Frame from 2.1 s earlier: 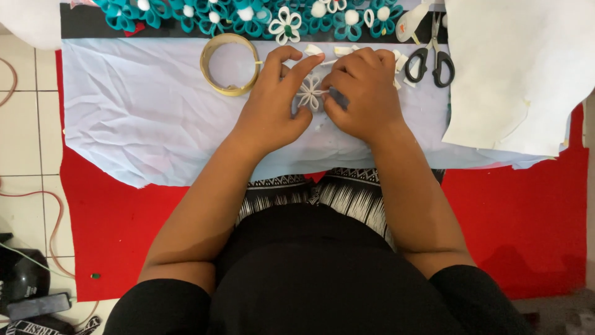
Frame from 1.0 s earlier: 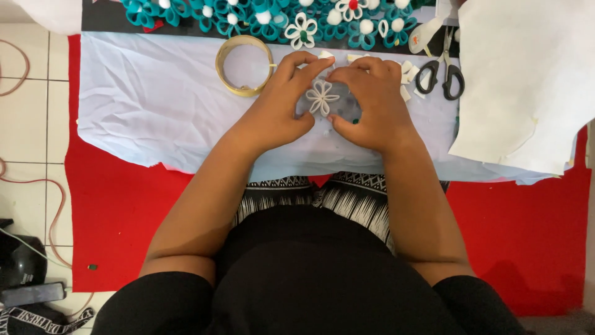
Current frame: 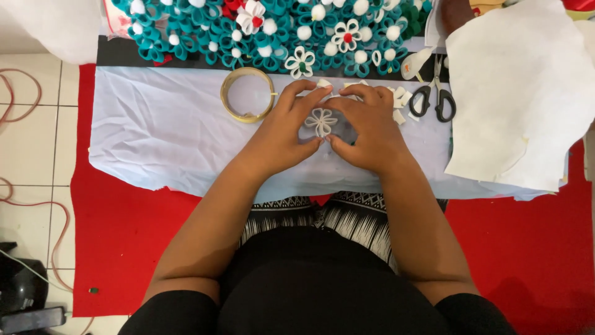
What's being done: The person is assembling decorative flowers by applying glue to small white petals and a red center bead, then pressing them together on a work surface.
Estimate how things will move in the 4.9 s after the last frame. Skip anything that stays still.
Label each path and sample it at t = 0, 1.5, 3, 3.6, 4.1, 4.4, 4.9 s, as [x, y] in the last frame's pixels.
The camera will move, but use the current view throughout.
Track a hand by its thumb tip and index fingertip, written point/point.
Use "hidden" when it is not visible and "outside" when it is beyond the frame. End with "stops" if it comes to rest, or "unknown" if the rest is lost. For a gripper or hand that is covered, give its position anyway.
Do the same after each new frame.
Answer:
right hand: [330, 137]/[325, 107] [328, 135]/[330, 106] [334, 134]/[325, 108] [347, 111]/[343, 89] [337, 131]/[333, 97] stops

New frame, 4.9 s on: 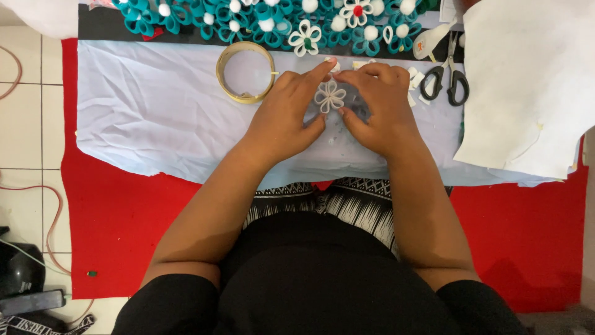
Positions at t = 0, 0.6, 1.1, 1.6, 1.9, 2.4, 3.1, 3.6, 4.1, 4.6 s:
left hand: [324, 115]/[333, 62] [320, 112]/[331, 62] [325, 114]/[331, 62] [323, 113]/[330, 62] [321, 111]/[330, 61] [322, 114]/[331, 65] [319, 110]/[328, 65] [321, 113]/[330, 64] [318, 105]/[328, 75] [327, 114]/[321, 114]
right hand: [341, 111]/[335, 77] [341, 108]/[333, 80] [339, 110]/[336, 78] [341, 109]/[334, 78] [342, 109]/[332, 78] [343, 110]/[333, 81] [340, 107]/[330, 81] [341, 113]/[335, 79] [439, 63]/[452, 52] [563, 121]/[594, 113]

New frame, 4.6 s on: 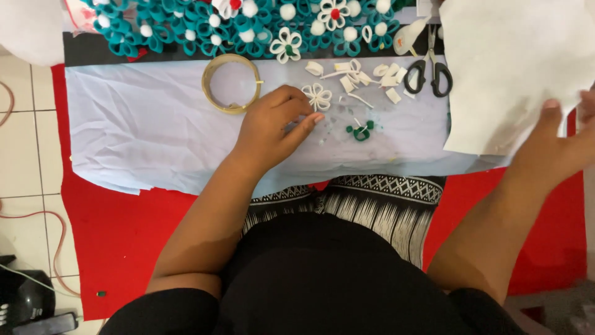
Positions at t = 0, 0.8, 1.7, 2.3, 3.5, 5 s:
large white felt sheet: [517, 71] [490, 45] [488, 65] [488, 65] [488, 65] [495, 48]
red felt strip: hidden [552, 74] [545, 68] [578, 77] [582, 74] [474, 145]
left hand: [319, 115]/[312, 116] [312, 109]/[320, 102] stops
right hand: [553, 102]/[582, 91] [461, 95]/[464, 81] [561, 71]/[564, 68] [590, 80]/[586, 75] [580, 94]/[581, 87] [477, 140]/[476, 147]

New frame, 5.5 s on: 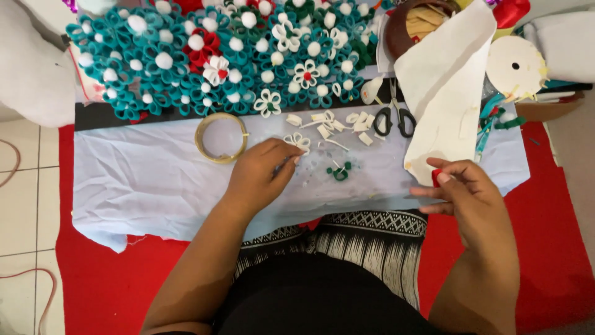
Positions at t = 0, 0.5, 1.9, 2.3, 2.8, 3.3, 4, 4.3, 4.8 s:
large white felt sheet: [446, 98] [449, 87] [460, 80] stops
red felt strip: [437, 177] [438, 176] [385, 60] [345, 86] [323, 70] [324, 74] [329, 79] [287, 48] [292, 54]
left hand: [295, 158]/[301, 153] [296, 159]/[303, 151] [319, 84]/[330, 66] [333, 87]/[355, 64] [325, 75]/[329, 42] [329, 78]/[332, 41] [335, 82]/[335, 48] [294, 55]/[277, 16] [296, 58]/[296, 35]
right hand: [442, 175]/[438, 180] [444, 172]/[442, 176] [396, 51]/[394, 55] [352, 71]/[351, 82] [352, 75]/[348, 66] [339, 78]/[340, 77] [351, 74]/[351, 78] [386, 60]/[392, 68] [472, 68]/[483, 57]

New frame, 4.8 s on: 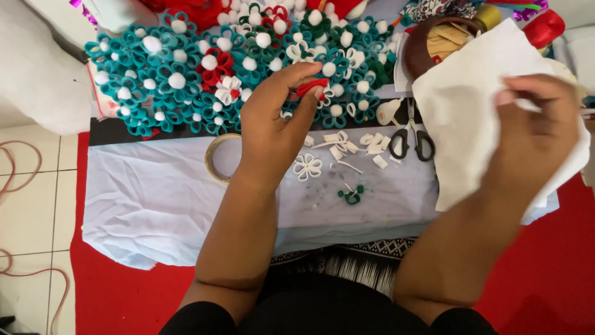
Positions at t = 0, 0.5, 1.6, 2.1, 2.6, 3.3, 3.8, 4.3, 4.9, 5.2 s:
red felt strip: [311, 87] [306, 89] [306, 93] [321, 86] [323, 89] [352, 103] [365, 63] [344, 80] [365, 96] [354, 107]
left hand: [315, 91]/[316, 67] [309, 92]/[316, 71] [318, 93]/[321, 75] [330, 87]/[336, 67] [326, 93]/[331, 70] [342, 105]/[357, 83] [331, 95]/[338, 75] [337, 102]/[328, 62] [352, 118]/[350, 71] [353, 121]/[352, 65]
right hand: [505, 98]/[517, 88] [559, 184]/[548, 177] unknown

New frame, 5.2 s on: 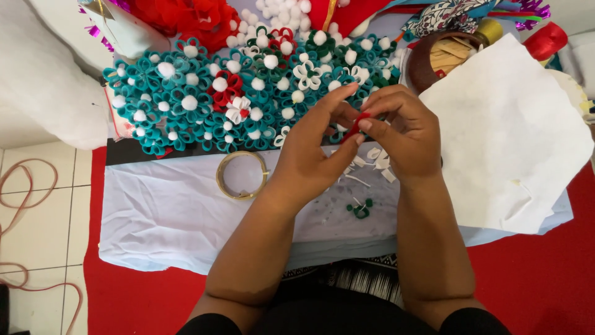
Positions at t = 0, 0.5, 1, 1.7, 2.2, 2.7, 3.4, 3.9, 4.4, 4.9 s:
red felt strip: [358, 124] [352, 123] [349, 121] [351, 119] [349, 122] [333, 135] [337, 128] [330, 140] [332, 136] [332, 135]
left hand: [358, 138]/[355, 85] [348, 133]/[346, 86] [344, 125]/[343, 83] [346, 125]/[353, 86] [346, 122]/[343, 82] [342, 123]/[337, 80] [348, 130]/[344, 82] stops
right hand: [359, 117]/[367, 113] [358, 111]/[357, 108] [353, 112]/[352, 116] [355, 112]/[352, 109] [353, 112]/[349, 116] [350, 118]/[344, 121] [357, 115]/[353, 119] stops

